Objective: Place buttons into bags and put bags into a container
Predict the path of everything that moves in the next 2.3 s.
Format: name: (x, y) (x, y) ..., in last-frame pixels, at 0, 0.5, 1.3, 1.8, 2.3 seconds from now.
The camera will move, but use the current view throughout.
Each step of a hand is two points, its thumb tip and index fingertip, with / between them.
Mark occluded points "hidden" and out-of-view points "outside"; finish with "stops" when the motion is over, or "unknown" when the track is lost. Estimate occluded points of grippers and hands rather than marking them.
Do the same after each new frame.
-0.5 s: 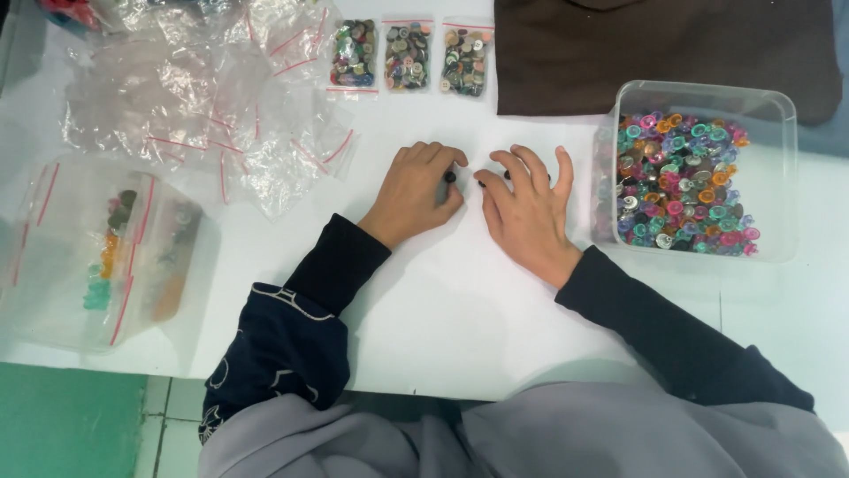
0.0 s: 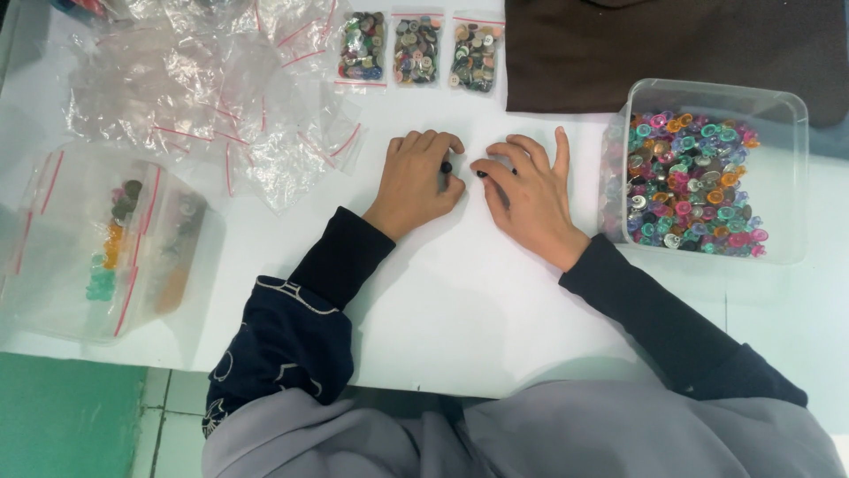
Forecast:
left hand: (451, 179)/(459, 153) (450, 178)/(458, 163) (452, 181)/(454, 172) (479, 179)/(487, 158) (660, 201)/(674, 194)
right hand: (486, 179)/(476, 169) (500, 180)/(502, 157) (507, 181)/(524, 164) (520, 242)/(510, 225) (691, 190)/(689, 162)

